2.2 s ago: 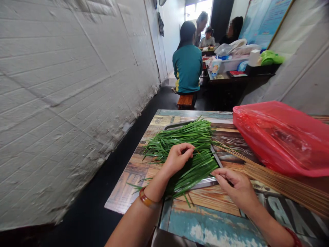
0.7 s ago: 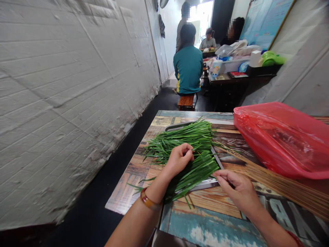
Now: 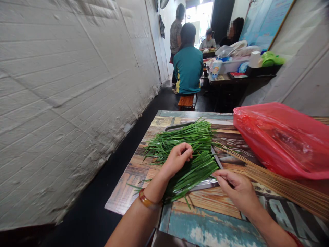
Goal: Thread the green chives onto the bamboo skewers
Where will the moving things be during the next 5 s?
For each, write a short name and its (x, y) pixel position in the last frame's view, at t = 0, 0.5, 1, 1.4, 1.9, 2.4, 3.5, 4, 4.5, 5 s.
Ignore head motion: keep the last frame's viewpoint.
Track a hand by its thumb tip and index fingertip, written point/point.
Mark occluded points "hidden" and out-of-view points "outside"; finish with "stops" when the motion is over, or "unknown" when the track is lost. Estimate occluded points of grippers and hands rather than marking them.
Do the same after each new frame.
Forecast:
bamboo skewer with threaded green chives: (196, 174) (196, 174) (196, 174) (196, 174) (197, 174) (195, 173) (196, 173) (196, 172) (196, 173) (193, 180)
left hand: (194, 150)/(192, 154) (194, 154)/(193, 157) (190, 155)/(191, 153) (193, 157)/(195, 158) (193, 152)/(192, 154) (195, 151)/(193, 156) (197, 153)/(196, 155) (195, 152)/(197, 156) (199, 158)/(199, 163) (199, 164)/(198, 167)
right hand: (218, 178)/(212, 177) (217, 178)/(212, 177) (217, 178)/(212, 178) (218, 178)/(212, 177) (217, 178)/(212, 177) (217, 178)/(212, 177) (217, 177)/(212, 177) (216, 177)/(213, 178) (215, 178)/(212, 179) (213, 184)/(215, 195)

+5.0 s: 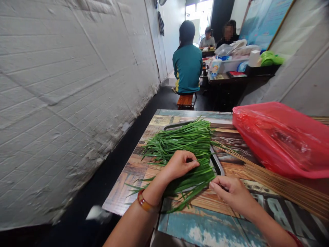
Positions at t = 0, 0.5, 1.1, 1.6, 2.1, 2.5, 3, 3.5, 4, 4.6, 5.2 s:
left hand: (198, 163)/(197, 167) (184, 146)/(190, 137) (192, 154)/(193, 156) (192, 151)/(190, 154) (194, 150)/(191, 149) (197, 154)/(193, 151) (200, 156)/(195, 158) (190, 148)/(190, 151) (194, 153)/(192, 152) (196, 153)/(193, 154) (195, 151)/(192, 152)
right hand: (212, 183)/(214, 194) (212, 186)/(217, 198) (212, 185)/(216, 197) (213, 182)/(215, 193) (215, 178)/(216, 188) stops

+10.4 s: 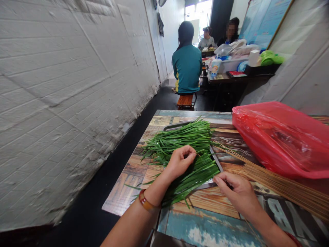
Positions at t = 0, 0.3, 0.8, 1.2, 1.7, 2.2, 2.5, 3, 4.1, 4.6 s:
bamboo skewer with threaded green chives: (194, 175) (194, 175) (195, 175) (195, 174) (193, 174) (185, 172) (178, 169) (176, 167) (174, 172) (174, 173)
left hand: (196, 155)/(195, 158) (196, 155)/(195, 159) (196, 155)/(196, 159) (199, 159)/(198, 162) (201, 159)/(192, 167) (194, 160)/(196, 153) (186, 164)/(192, 159) (176, 152)/(180, 157) (181, 160)/(189, 159) (184, 162)/(190, 158)
right hand: (216, 178)/(215, 187) (216, 178)/(215, 187) (216, 179)/(214, 186) (215, 177)/(216, 188) (214, 174)/(212, 181) (216, 173)/(212, 175) (209, 169)/(205, 169) (205, 158)/(201, 157) (201, 163)/(198, 164) (197, 163)/(195, 166)

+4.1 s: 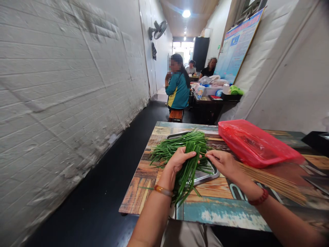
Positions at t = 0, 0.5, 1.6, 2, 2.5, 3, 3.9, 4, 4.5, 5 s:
bamboo skewer with threaded green chives: (189, 165) (189, 167) (194, 168) (194, 169) (207, 156) (215, 152) (205, 163) (203, 162) (200, 171) (202, 173)
left hand: (197, 153)/(199, 155) (198, 155)/(200, 155) (197, 151)/(196, 158) (204, 160)/(203, 162) (208, 157)/(198, 156) (197, 149)/(193, 137) (206, 165)/(201, 163) (200, 165)/(195, 164) (198, 159)/(197, 158) (200, 149)/(201, 149)
right hand: (209, 156)/(205, 158) (206, 157)/(203, 161) (213, 158)/(211, 162) (213, 158)/(212, 164) (229, 146)/(226, 152) (241, 141)/(236, 145) (225, 158)/(221, 163) (221, 162)/(218, 169) (214, 172)/(214, 180) (214, 178)/(217, 182)

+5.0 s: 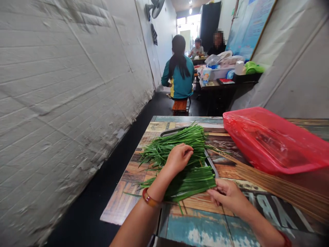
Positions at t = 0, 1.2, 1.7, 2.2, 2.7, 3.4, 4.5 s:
left hand: (192, 152)/(194, 152) (191, 157)/(192, 156) (193, 160)/(196, 158) (185, 152)/(187, 148) (184, 152)/(185, 153) (190, 152)/(189, 155) (190, 151)/(193, 150)

